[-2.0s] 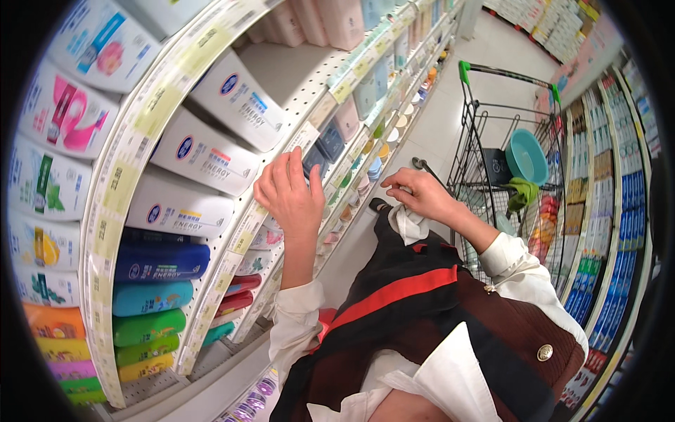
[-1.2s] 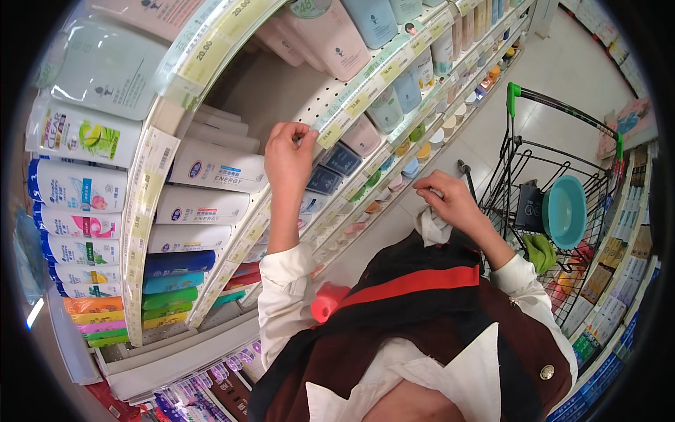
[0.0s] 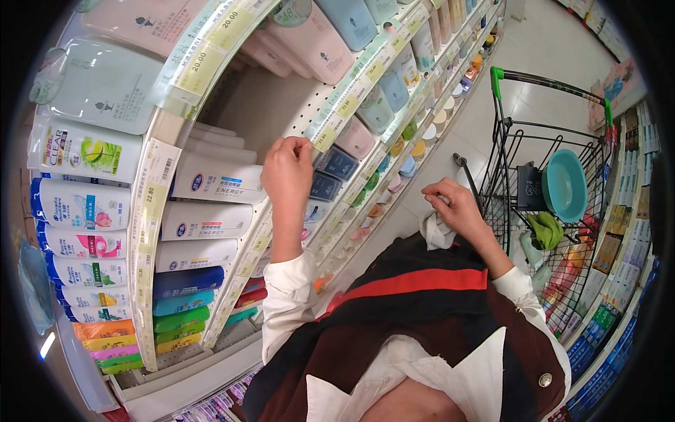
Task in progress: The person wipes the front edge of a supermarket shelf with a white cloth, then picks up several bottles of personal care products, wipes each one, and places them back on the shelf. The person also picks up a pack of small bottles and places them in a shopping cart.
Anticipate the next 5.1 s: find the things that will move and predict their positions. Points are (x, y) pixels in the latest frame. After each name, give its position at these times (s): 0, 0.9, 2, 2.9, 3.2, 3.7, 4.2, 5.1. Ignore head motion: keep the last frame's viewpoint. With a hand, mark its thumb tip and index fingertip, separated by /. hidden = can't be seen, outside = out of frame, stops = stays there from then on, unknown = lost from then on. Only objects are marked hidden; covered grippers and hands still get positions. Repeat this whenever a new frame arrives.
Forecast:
white cloth: (437, 231) (437, 231) (446, 206) (518, 280) (481, 284) (486, 274) (518, 267) (548, 226)
pale green pump bottle: hidden hidden (498, 262) (498, 262) (482, 260) (486, 254) (522, 253) (509, 243)
left hand: (306, 144)/(302, 146) (291, 159)/(289, 162) (409, 209)/(415, 165) (437, 257)/(443, 245) (439, 273)/(441, 263) (447, 273)/(448, 263) (438, 269)/(444, 259) (504, 203)/(527, 234)
right hand: (430, 199)/(427, 193) (429, 199)/(426, 194) (470, 170)/(468, 158) (520, 283)/(529, 280) (483, 279)/(482, 283) (485, 274)/(486, 274) (514, 274)/(521, 270) (530, 252)/(560, 223)

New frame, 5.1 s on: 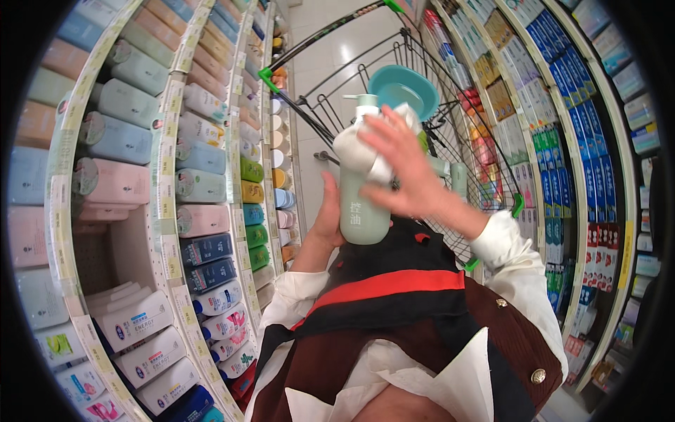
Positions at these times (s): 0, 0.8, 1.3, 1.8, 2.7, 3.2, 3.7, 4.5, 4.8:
white cloth: (364, 148) (346, 184) (352, 209) (383, 184) (334, 193) (332, 237) (247, 263) (161, 235) (141, 244)
pale green pump bottle: (364, 190) (381, 226) (381, 235) (340, 210) (318, 220) (286, 235) (204, 261) (132, 257) (128, 272)
left hand: (320, 169)/(376, 167) (350, 253)/(381, 218) (354, 270)/(384, 226) (345, 255)/(331, 206) (328, 255)/(297, 209) (308, 275)/(277, 232) (231, 284)/(209, 252) (178, 290)/(164, 285) (231, 312)/(219, 304)
right hand: (375, 181)/(368, 135) (369, 176)/(336, 163) (376, 185)/(352, 193) (384, 194)/(368, 179) (356, 205)/(339, 179) (295, 218)/(283, 203) (241, 285)/(210, 259) (130, 264)/(133, 257) (116, 270)/(108, 260)

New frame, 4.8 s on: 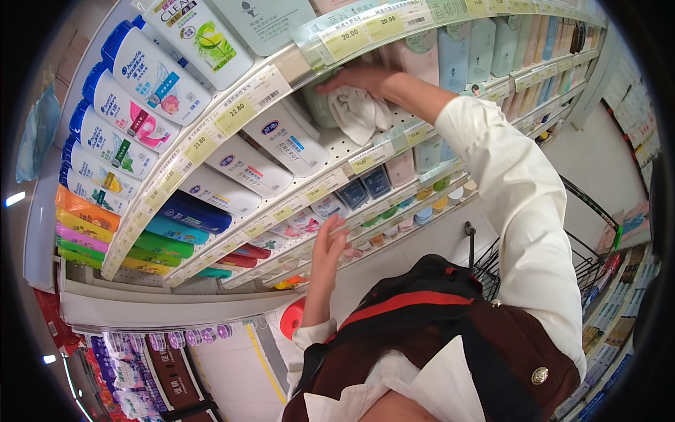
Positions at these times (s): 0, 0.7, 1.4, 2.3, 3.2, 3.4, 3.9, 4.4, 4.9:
white cloth: (359, 112) (343, 96) (466, 365) hidden (480, 347) (480, 372) (557, 348) (514, 314) (497, 320)
pale green pump bottle: (320, 103) (313, 90) (307, 77) stops
pale green pump bottle: hidden hidden (506, 294) hidden (498, 342) (496, 354) (493, 284) (459, 288) (431, 290)
left hand: (341, 234)/(336, 214) (329, 263)/(324, 248) (436, 258)/(442, 253) (434, 279)/(434, 276) (452, 285)/(456, 281) (476, 320)/(489, 310) (471, 309)/(492, 273) (438, 299)/(472, 279) (418, 287)/(451, 294)
right hand: (319, 91)/(319, 75) (315, 80)/(309, 53) (483, 356)/(487, 351) (477, 302)/(475, 305) (500, 345)/(502, 345) (502, 368)/(506, 361) (551, 355)/(567, 346) (485, 329)/(496, 330) (501, 328)/(504, 312)

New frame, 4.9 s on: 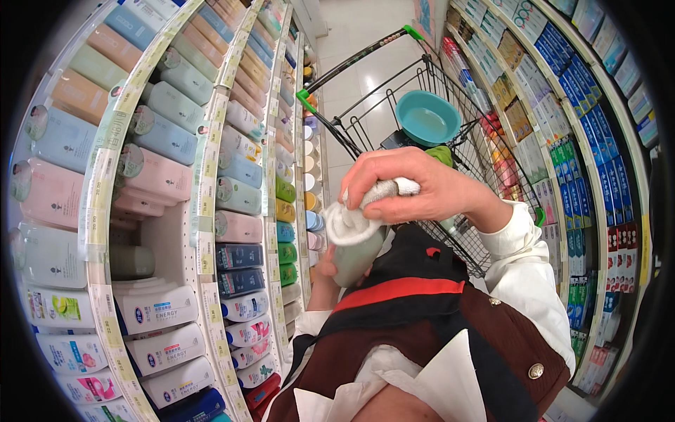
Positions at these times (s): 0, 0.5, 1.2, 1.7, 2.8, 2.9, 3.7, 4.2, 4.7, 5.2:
white cloth: (359, 214) (323, 204) (342, 209) (274, 242) (299, 257) (299, 259) (313, 326) (316, 330) (311, 322) (331, 248)
pale green pump bottle: (355, 253) (359, 246) (326, 210) (268, 198) (260, 275) (259, 275) (154, 248) (150, 260) (144, 261) (136, 260)
left hand: (332, 270)/(365, 237) (330, 278)/(364, 249) (305, 242)/(319, 224) (277, 245)/(293, 223) (278, 302)/(271, 249) (278, 303)/(273, 251) (290, 338)/(293, 319) (299, 340)/(297, 327) (290, 331)/(291, 318) (315, 233)/(321, 218)
right hand: (369, 213)/(354, 204) (328, 192)/(321, 186) (328, 177)/(323, 176) (296, 261)/(275, 260) (289, 268)/(264, 244) (286, 273)/(259, 246) (141, 257)/(134, 236) (139, 266)/(121, 250) (139, 261)/(123, 239) (411, 197)/(409, 209)

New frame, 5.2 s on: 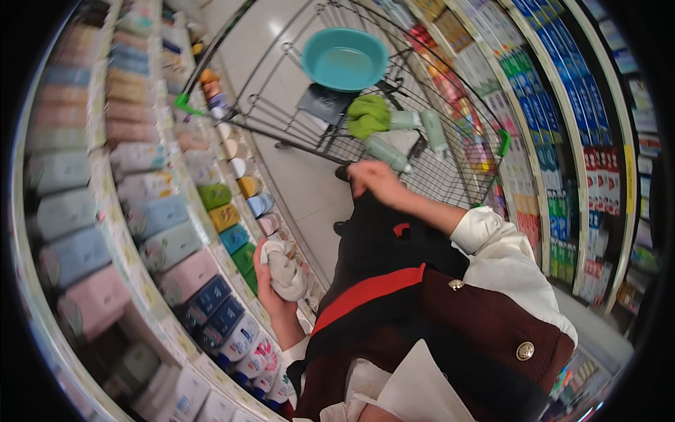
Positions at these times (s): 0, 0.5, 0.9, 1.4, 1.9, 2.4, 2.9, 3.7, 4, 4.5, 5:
white cloth: (285, 270) (324, 226) (323, 237) (344, 204) (315, 293) (291, 227) (196, 278) (255, 316) (293, 253) (229, 373) (243, 379)
pale green pump bottle: (387, 154) (379, 153) (384, 149) (408, 206) (257, 273) (207, 295) (249, 331) (212, 296) (219, 341) (275, 333) (286, 355)
left hand: (261, 266)/(260, 239) (310, 205)/(319, 208) (317, 223)/(318, 208) (369, 234)/(369, 186) (296, 272)/(286, 241) (239, 288)/(230, 258) (222, 311)/(241, 277) (221, 306)/(227, 273) (238, 339)/(231, 285) (301, 327)/(258, 282) (308, 349)/(294, 302)
right hand: (352, 171)/(353, 182) (382, 177)/(388, 154) (383, 172)/(390, 158) (384, 202)/(393, 211) (290, 245)/(287, 237) (309, 245)/(284, 210) (230, 277)/(206, 269) (277, 334)/(265, 343) (286, 241)/(285, 235) (222, 376)/(203, 362) (235, 379)/(210, 363)

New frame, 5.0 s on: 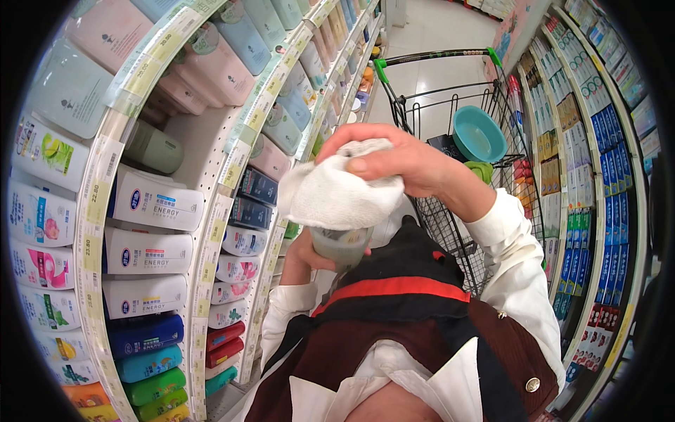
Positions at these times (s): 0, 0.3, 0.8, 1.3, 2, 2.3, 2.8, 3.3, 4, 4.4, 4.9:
white cloth: (340, 190) (302, 206) (346, 185) (329, 153) (381, 158) (392, 152) (369, 177) (336, 168) (334, 185) (236, 117) (221, 121)
pale green pump bottle: (341, 241) (353, 239) (314, 204) (315, 201) (326, 191) (338, 196) (329, 211) (307, 210) (276, 174) (175, 138) (168, 153)
left hand: (333, 272)/(364, 224) (348, 253)/(379, 238) (323, 244)/(327, 195) (338, 208)/(307, 180) (337, 219)/(304, 183) (347, 232)/(322, 192) (340, 259)/(348, 202) (317, 254)/(325, 205) (250, 211)/(244, 190) (268, 257)/(266, 247) (270, 276)/(268, 268)
right hand: (357, 170)/(322, 158) (309, 202)/(294, 196) (343, 191)/(337, 175) (339, 186)/(313, 167) (383, 163)/(387, 146) (374, 146)/(382, 134) (348, 182)/(337, 172) (348, 174)/(332, 172) (285, 190)/(265, 171) (173, 142)/(175, 121) (175, 154)/(159, 130)

